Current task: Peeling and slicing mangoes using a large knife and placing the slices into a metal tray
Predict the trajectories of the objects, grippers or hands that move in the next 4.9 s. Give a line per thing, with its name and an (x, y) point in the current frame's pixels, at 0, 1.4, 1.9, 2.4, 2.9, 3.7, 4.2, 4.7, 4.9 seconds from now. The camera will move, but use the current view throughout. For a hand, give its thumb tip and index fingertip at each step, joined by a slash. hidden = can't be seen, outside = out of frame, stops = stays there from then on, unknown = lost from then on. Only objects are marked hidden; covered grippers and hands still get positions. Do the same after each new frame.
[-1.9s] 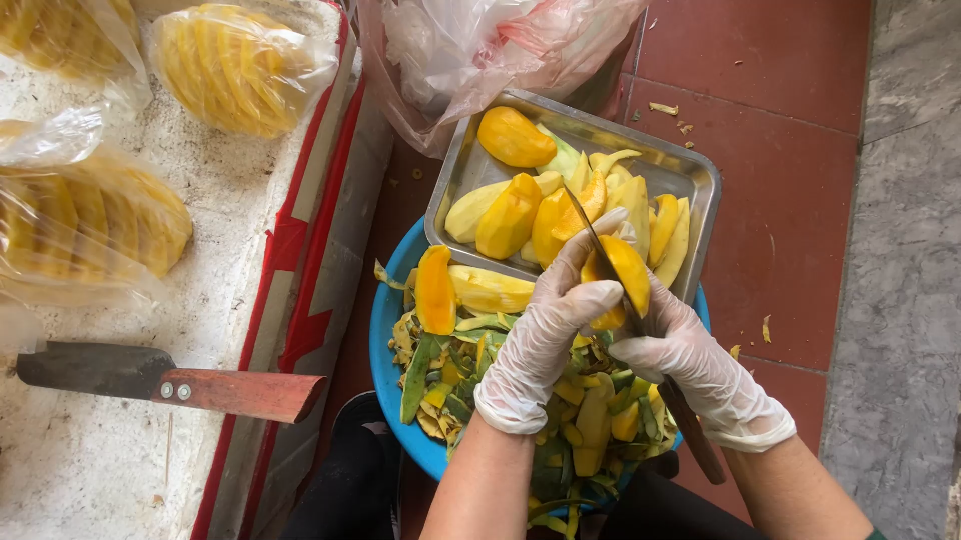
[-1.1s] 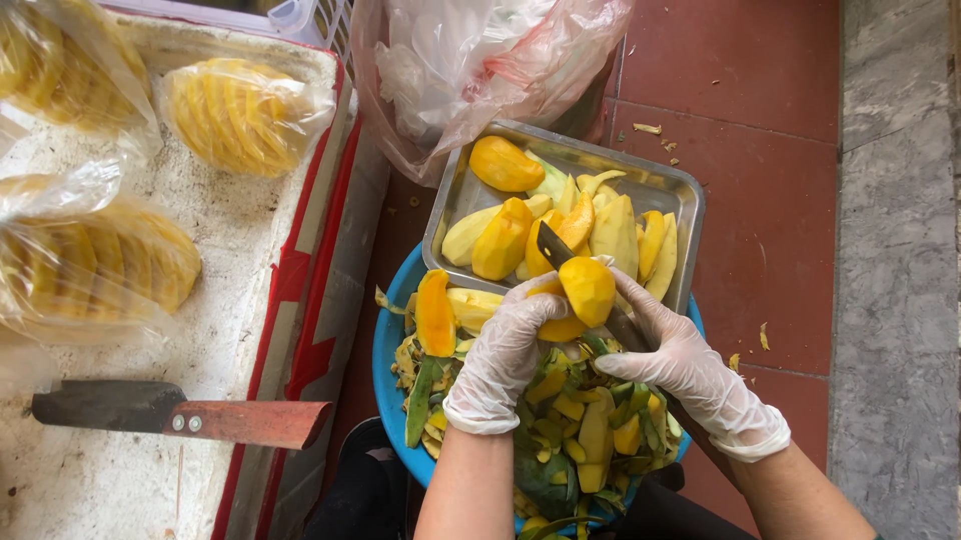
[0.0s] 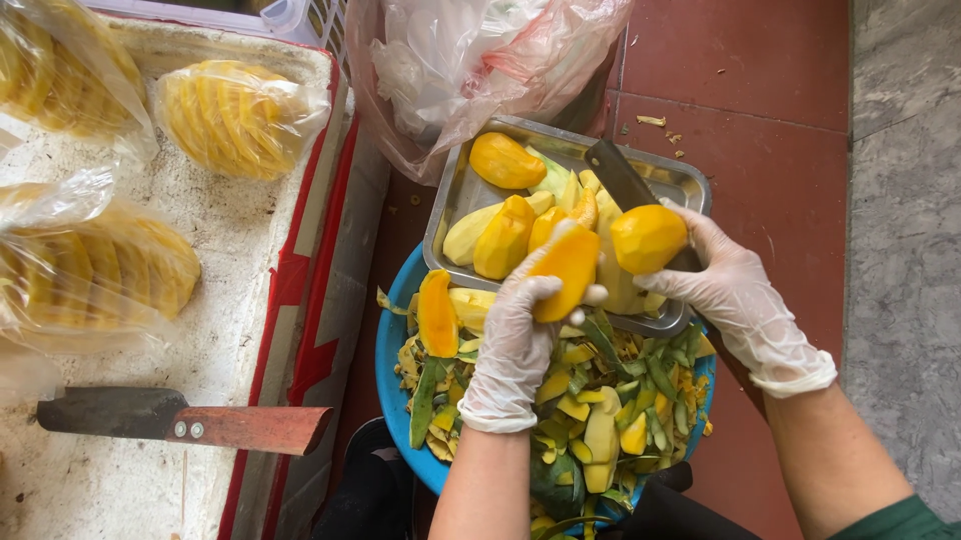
large dark cleaver: (661, 240) (704, 212) (669, 225) (613, 352) (605, 381) (584, 380) (580, 371) (584, 380) (581, 371)
rounded peeled mango half: (647, 239) (572, 175) stops
flat peeled mango piece: (565, 273) (533, 221) (527, 226) (523, 255) (544, 271) (563, 289) (564, 288) (545, 290) (550, 289)
left hand: (550, 287)/(569, 235) (525, 228)/(520, 183) (500, 232)/(507, 176) (499, 235)/(501, 194) (520, 233)/(537, 200) (554, 256)/(600, 202) (558, 262)/(591, 210) (543, 255)/(561, 203) (548, 260)/(564, 207)
right hand: (643, 289)/(655, 210) (680, 269)/(714, 171) (662, 282)/(664, 194) (624, 422)/(600, 288) (621, 457)/(595, 311) (616, 454)/(585, 306) (592, 459)/(574, 312) (607, 463)/(569, 326) (600, 454)/(568, 320)

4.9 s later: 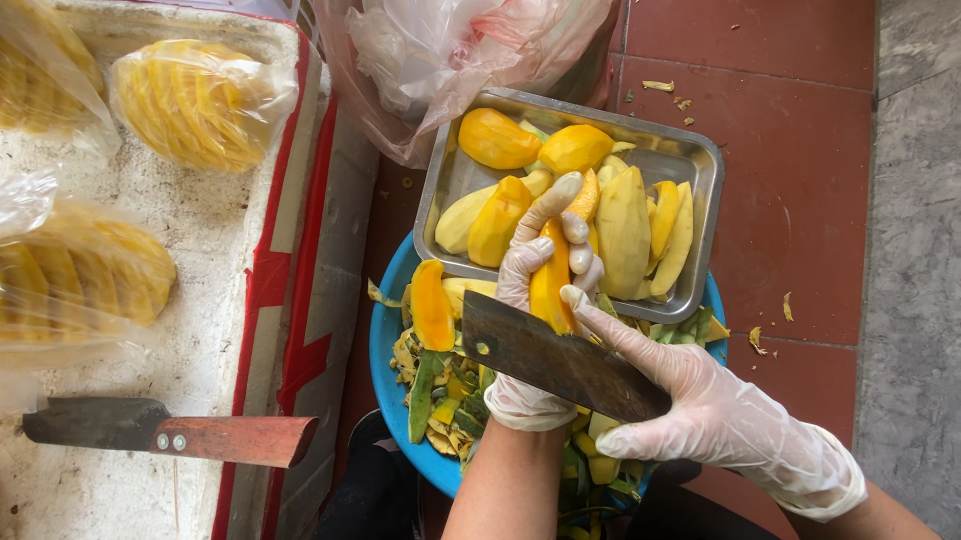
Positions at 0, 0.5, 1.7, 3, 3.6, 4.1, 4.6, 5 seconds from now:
large dark cleaver: (586, 366) (572, 356) (653, 366) (617, 368) (609, 357) (608, 343) (646, 337) (642, 341)
flat peeled mango piece: (551, 278) (549, 273) (540, 284) (547, 276) (567, 282) (569, 285) (569, 297) (562, 302)
left hand: (548, 246)/(564, 188) (551, 243)/(558, 191) (523, 230)/(531, 185) (499, 228)/(525, 198) (534, 230)/(561, 206) (549, 239)/(575, 221) (555, 233)/(575, 231) (552, 228)/(587, 224)
right hand: (607, 455)/(571, 310) (592, 447)/(571, 313) (690, 472)/(612, 330) (626, 447)/(620, 290) (625, 433)/(605, 300) (624, 426)/(602, 300) (670, 382)/(607, 286) (681, 397)/(605, 296)

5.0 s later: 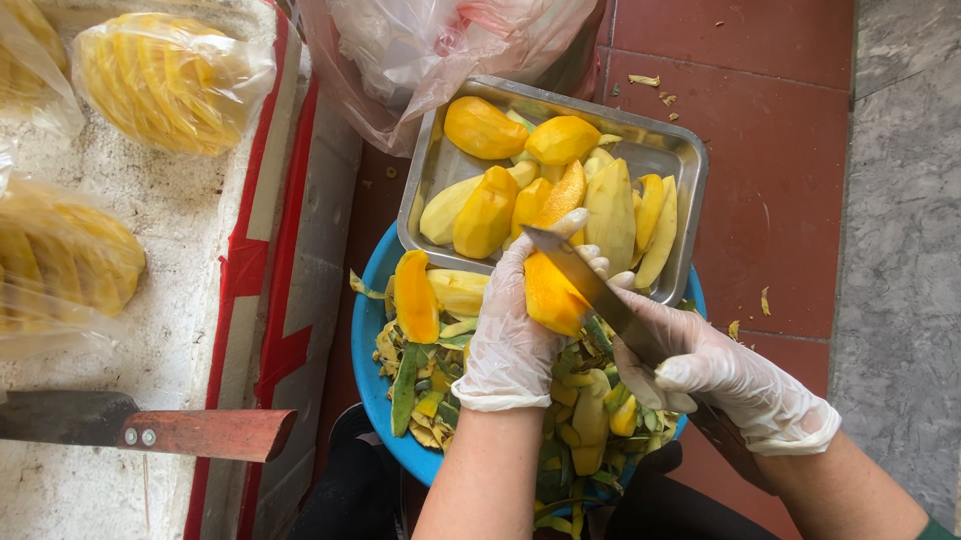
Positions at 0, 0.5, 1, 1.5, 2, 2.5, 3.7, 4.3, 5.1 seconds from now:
large dark cleaver: (634, 333) (650, 312) (636, 321) (620, 324) (598, 320) (600, 333) (621, 301) (597, 288) (587, 305)
flat peeled mango piece: (553, 294) (562, 286) (561, 286) (562, 289) (559, 293) (560, 289) (593, 302) (577, 310) (558, 309)
thin curved mango slice: hidden hidden hidden hidden (571, 281) (586, 292) (630, 285) (609, 292) (570, 296)
left hand: (543, 219)/(579, 215) (514, 221)/(549, 218) (522, 210)/(557, 217) (547, 209)/(562, 221) (530, 220)/(566, 209) (540, 226)/(578, 212) (603, 304)/(597, 249) (573, 313)/(571, 260) (573, 333)/(575, 231)
right hand: (673, 389)/(597, 288) (687, 367)/(622, 340) (658, 377)/(597, 282) (652, 387)/(582, 283) (633, 393)/(578, 274) (590, 400)/(583, 257) (628, 375)/(621, 239) (611, 372)/(596, 241) (600, 384)/(590, 253)

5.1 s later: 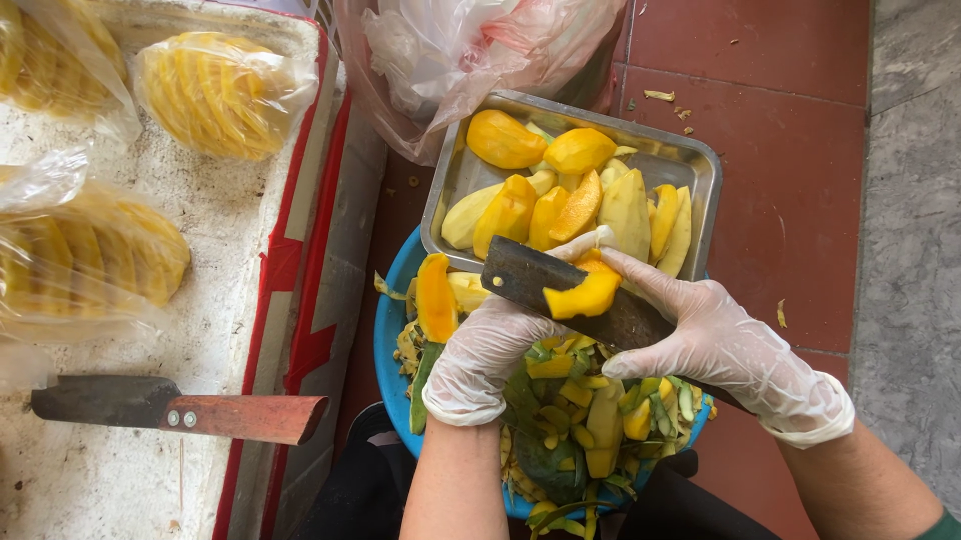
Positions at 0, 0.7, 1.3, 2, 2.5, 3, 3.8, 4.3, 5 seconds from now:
large dark cleaver: (601, 307) (600, 273) (615, 188) (692, 152) (725, 206) (629, 329) (627, 376) (631, 411) (648, 411)
flat peeled mango piece: (574, 307) (564, 313) (535, 275) (429, 286) (407, 343) (384, 402) stops
thin curved mango slice: (586, 293) (581, 274) (598, 198) (543, 191) stops
left hand: (588, 332)/(590, 236) (592, 310)/(582, 257) (532, 296)/(548, 223) (430, 296)/(423, 238) (424, 375)/(426, 325) (471, 425)/(459, 407) (484, 414)/(481, 392) (477, 388)/(439, 361) (518, 417)/(485, 360)
right hand: (613, 382)/(603, 258) (588, 341)/(589, 230) (611, 265)/(632, 161) (692, 217)/(732, 104) (700, 273)/(764, 171) (638, 404)/(621, 279) (678, 405)/(628, 333) (702, 404)/(623, 368) (701, 456)/(645, 386)

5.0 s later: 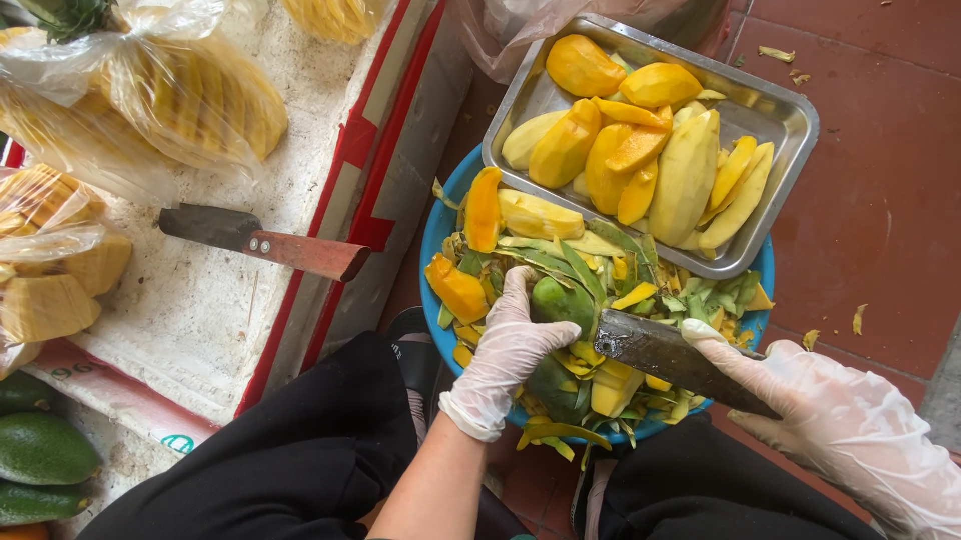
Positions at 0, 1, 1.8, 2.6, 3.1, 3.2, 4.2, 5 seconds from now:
large dark cleaver: (698, 368) (577, 316) (542, 295) (562, 307) (567, 281) (567, 300) (564, 265) (557, 258)
green mango: (562, 306) (546, 263) (543, 265) (546, 267) (562, 288) (555, 278) (554, 288) (547, 286)
left hand: (567, 335)/(547, 283) (496, 248)/(494, 214) (506, 244)/(522, 222) (509, 226)/(524, 234) (524, 229)/(538, 232) (517, 230)/(532, 230) (521, 237)/(540, 221) (516, 250)/(542, 223)
right hand: (746, 423)/(701, 341) (600, 394)/(577, 259) (544, 371)/(554, 236) (578, 376)/(568, 268) (571, 351)/(564, 240) (576, 370)/(565, 247) (560, 339)/(564, 214) (558, 332)/(566, 220)

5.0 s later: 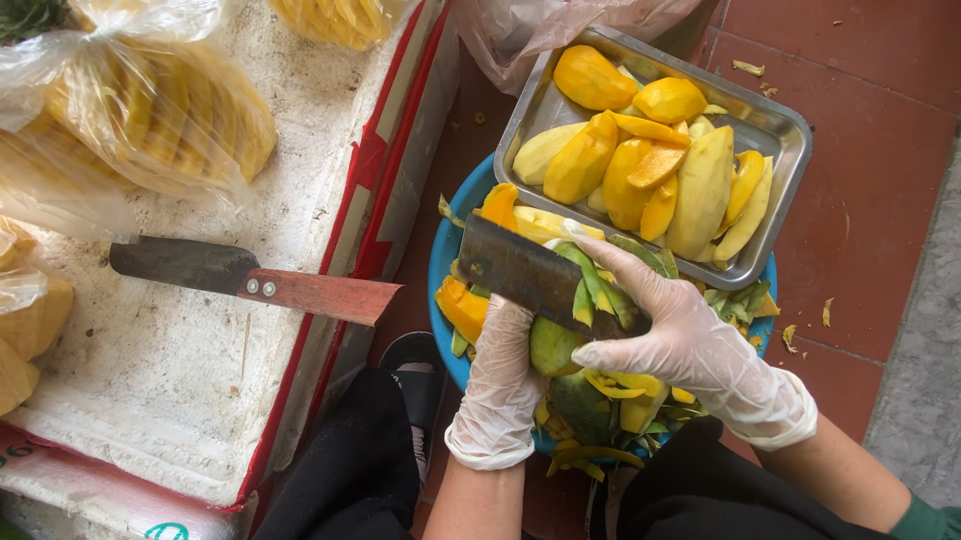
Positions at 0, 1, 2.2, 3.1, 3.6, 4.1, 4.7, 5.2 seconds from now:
large dark cleaver: (571, 288) (603, 296) (575, 349) (578, 334) (579, 323) (589, 299) (630, 267) (589, 371)
green mango: (560, 318) (561, 344) (517, 281) (533, 278) (537, 281) (555, 302) (584, 327) (522, 290)
left hand: (530, 282)/(546, 248) (553, 319)/(577, 261) (478, 260)/(500, 228) (500, 264)/(513, 222) (505, 272)/(515, 225) (518, 277)/(542, 247) (569, 300)/(584, 260) (475, 276)/(507, 249)
right hand: (580, 370)/(574, 245) (624, 374)/(573, 262) (609, 421)/(595, 273) (600, 408)/(596, 267) (594, 403)/(594, 261) (598, 380)/(596, 251) (639, 344)/(620, 227) (627, 437)/(606, 309)

